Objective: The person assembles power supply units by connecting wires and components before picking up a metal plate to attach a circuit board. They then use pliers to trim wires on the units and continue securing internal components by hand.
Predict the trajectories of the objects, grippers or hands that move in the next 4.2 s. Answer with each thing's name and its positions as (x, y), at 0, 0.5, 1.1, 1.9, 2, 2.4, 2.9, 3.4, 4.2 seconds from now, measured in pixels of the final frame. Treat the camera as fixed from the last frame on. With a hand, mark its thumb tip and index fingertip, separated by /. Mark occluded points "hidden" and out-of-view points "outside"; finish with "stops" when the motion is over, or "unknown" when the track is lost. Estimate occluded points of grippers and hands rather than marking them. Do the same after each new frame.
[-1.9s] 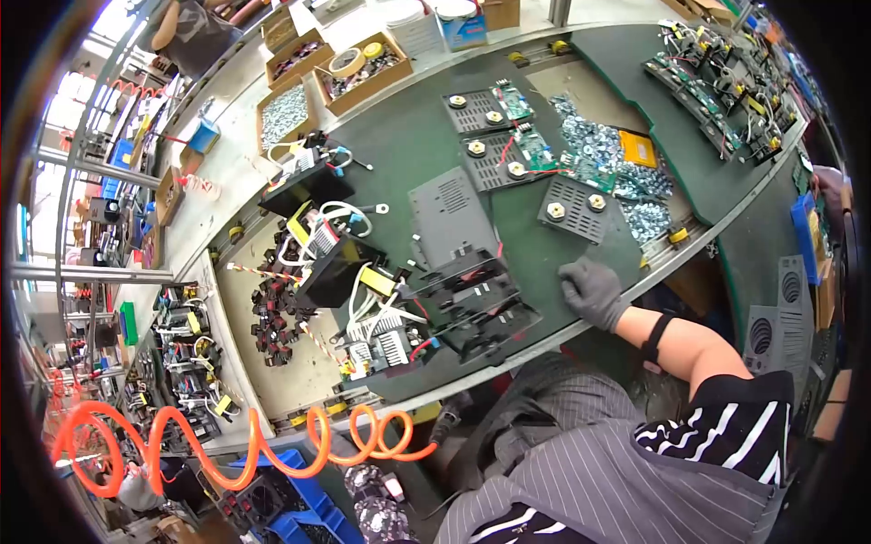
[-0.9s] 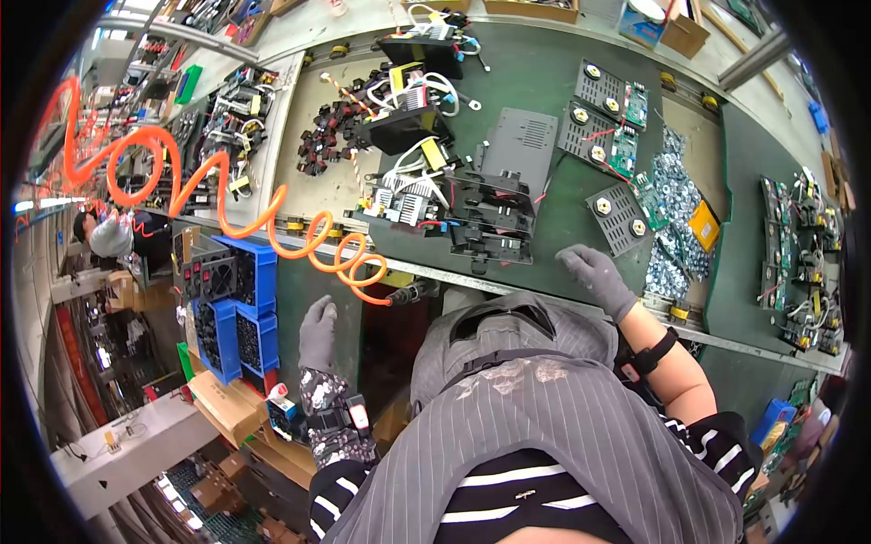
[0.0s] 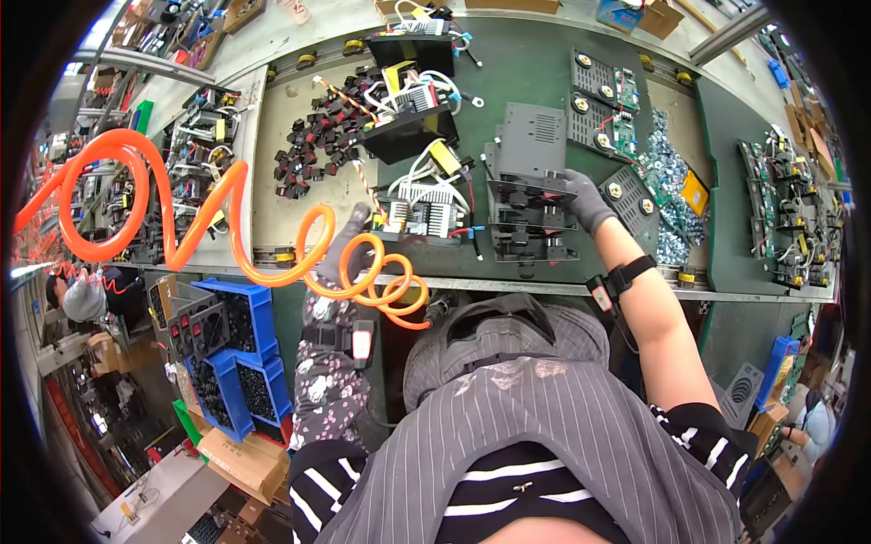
pneumatic screwdriver on orange coiled hose: (442, 307) (442, 307) (376, 336) (297, 367) (295, 362) (301, 340) stops
power supply unit with black panel and white wires: (423, 208) (423, 208) (423, 208) (423, 208) (423, 208) (412, 213) (426, 207) (415, 249) (403, 222)
left hand: (372, 222)/(367, 205) (377, 227)/(370, 211) (456, 316)/(450, 295) (289, 332)/(278, 338) (287, 324)/(276, 332) (289, 317)/(280, 322) (352, 350)/(350, 343) (377, 256)/(396, 257) (368, 189)/(394, 184)
right hand: (551, 176)/(547, 179) (561, 173)/(554, 169) (589, 221)/(583, 228) (558, 263)/(559, 263) (519, 299)/(522, 297) (410, 267)/(408, 230) (443, 240)/(430, 209) (437, 298)/(418, 287) (451, 223)/(439, 224)

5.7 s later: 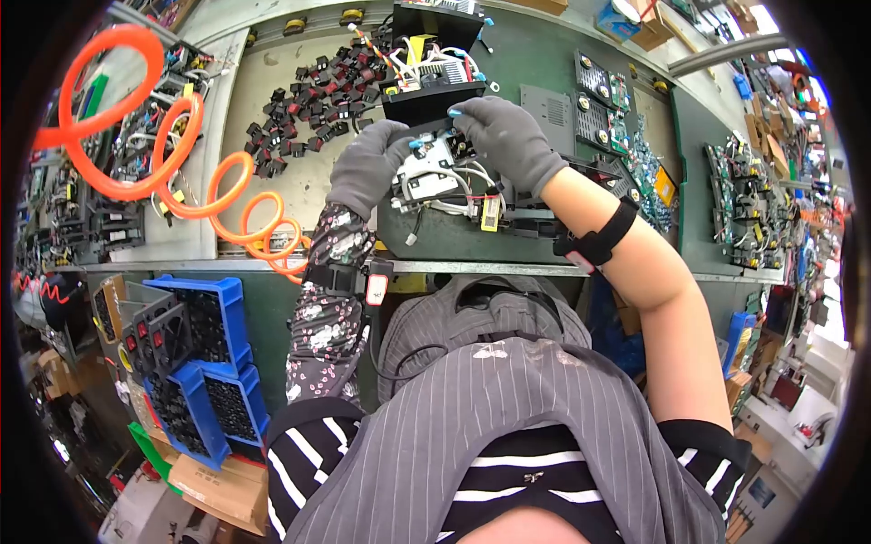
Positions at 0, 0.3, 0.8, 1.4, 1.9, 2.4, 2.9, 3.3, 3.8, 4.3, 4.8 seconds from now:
right hand: (455, 125)/(456, 113) (446, 116)/(443, 121) (477, 138)/(472, 132) (475, 144)/(480, 136) (470, 151)/(478, 147) (439, 140)/(424, 145) (424, 114)/(415, 130) (424, 125)/(434, 121) (456, 133)/(478, 134) (453, 138)/(474, 147) (450, 137)/(476, 137)

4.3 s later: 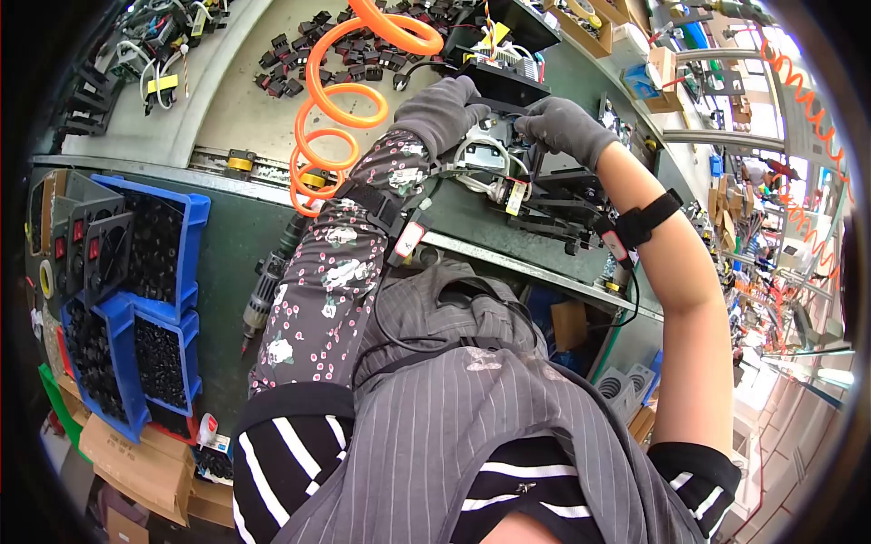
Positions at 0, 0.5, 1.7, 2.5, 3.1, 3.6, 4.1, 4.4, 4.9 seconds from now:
power supply unit with black panel and white wires: (487, 152) (488, 155) (494, 154) (483, 152) (484, 149) (487, 160) (448, 161) stops
left hand: (487, 108)/(468, 95) (486, 109)/(468, 96) (487, 107)/(471, 95) (492, 111)/(476, 97) (478, 118)/(462, 93) (494, 161)/(480, 131) (565, 184)/(579, 162) (575, 167)/(590, 149) (593, 112)/(602, 118)
right hand: (519, 124)/(532, 139) (512, 122)/(528, 131) (524, 123)/(533, 133) (524, 129)/(531, 136) (603, 262)/(597, 268) (575, 237)/(575, 235) (588, 247)/(582, 236) (592, 235)/(586, 232) (585, 224)/(578, 218)

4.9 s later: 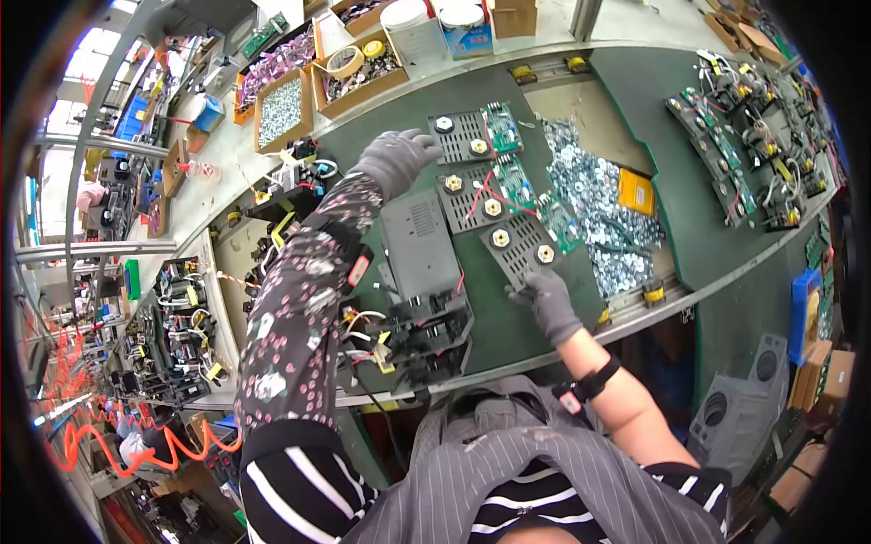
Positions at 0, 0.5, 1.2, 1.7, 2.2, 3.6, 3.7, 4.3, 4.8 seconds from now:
stack of dark metal covers with fans: (426, 288) (426, 288) (426, 288) (429, 300) (466, 283) (536, 241) (539, 239) (488, 270) (488, 270)
power supply unit with black panel and white wires: (361, 340) (361, 340) (361, 340) (361, 340) (361, 340) (361, 340) (361, 340) (342, 339) (360, 340)
vented panel with green circuit board: (472, 135) (418, 123) (383, 156) stops
vented panel with green circuit board: (483, 193) (464, 155) (439, 140) stops
vented panel with green circuit board: (528, 243) (523, 169) (488, 105) stops
left hand: (414, 170)/(437, 155) (416, 169)/(408, 166) (392, 193)/(382, 189) (378, 350)/(397, 336) (459, 349)/(444, 318) (488, 279)/(479, 270) (453, 310)/(442, 282) (331, 370)/(300, 315) (340, 371)/(314, 319)
right hand: (528, 272)/(522, 268) (538, 195)/(532, 193) (532, 132)/(530, 139) (453, 286)/(448, 265) (497, 283)/(483, 262) (569, 256)/(560, 241) (572, 251)/(561, 246) (447, 358)/(435, 330) (378, 356)/(386, 347)

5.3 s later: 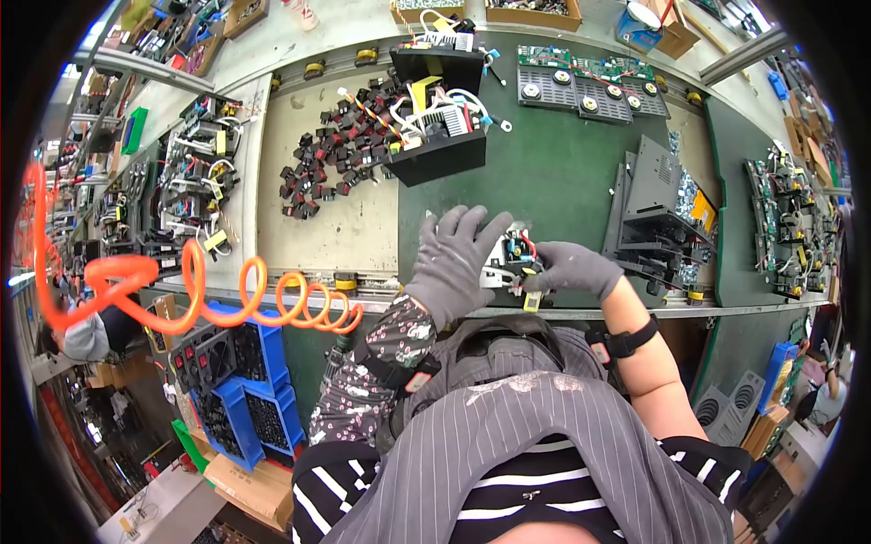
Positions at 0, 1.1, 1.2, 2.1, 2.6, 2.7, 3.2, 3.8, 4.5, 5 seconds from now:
power supply unit with black panel and white wires: (504, 258) (488, 260) (488, 261) (490, 254) (485, 255) stops
power supply unit with black panel and white wires: (438, 136) (454, 141) (463, 134) (489, 138) (486, 141) (484, 140) (482, 133) (471, 129) (476, 125) (475, 143)
left hand: (491, 284)/(501, 215) (475, 277)/(464, 217) (471, 278)/(461, 219) (472, 269)/(469, 204) (471, 270)/(435, 203) (472, 271)/(438, 208) (453, 109)/(445, 69) (454, 108)/(433, 96) (463, 98)/(444, 89) (470, 112)/(459, 107)
right hand: (529, 281)/(528, 263) (460, 127)/(476, 114) (474, 131)/(485, 105) (548, 174)/(522, 149) (499, 131)/(483, 84) (501, 123)/(476, 83) (513, 128)/(519, 75) (554, 232)/(554, 219) (544, 286)/(540, 279) (514, 138)/(532, 123)

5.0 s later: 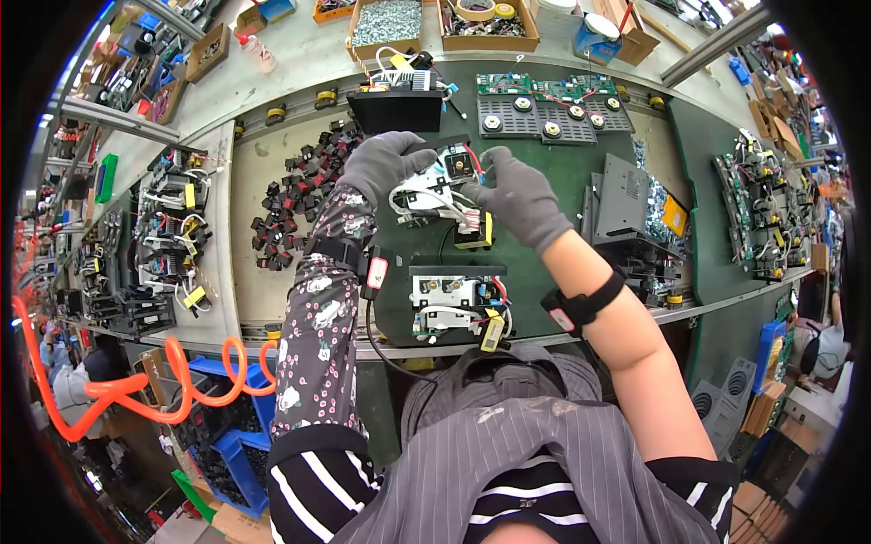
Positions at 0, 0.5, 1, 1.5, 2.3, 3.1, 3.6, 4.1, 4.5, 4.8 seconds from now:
left hand: (432, 156)/(420, 150) (434, 156)/(418, 146) (432, 155)/(418, 148) (433, 155)/(419, 148) (433, 153)/(416, 149) (433, 153)/(417, 148) (437, 153)/(421, 147) (433, 153)/(418, 148) (433, 154)/(417, 145) (424, 133)/(419, 143)
right hand: (477, 182)/(494, 162) (470, 144)/(460, 142) (471, 141)/(459, 144) (465, 154)/(469, 153) (471, 163)/(476, 159) (468, 166)/(474, 158) (469, 166)/(470, 157) (463, 163)/(476, 163) (462, 163)/(468, 155) (447, 170)/(441, 166)

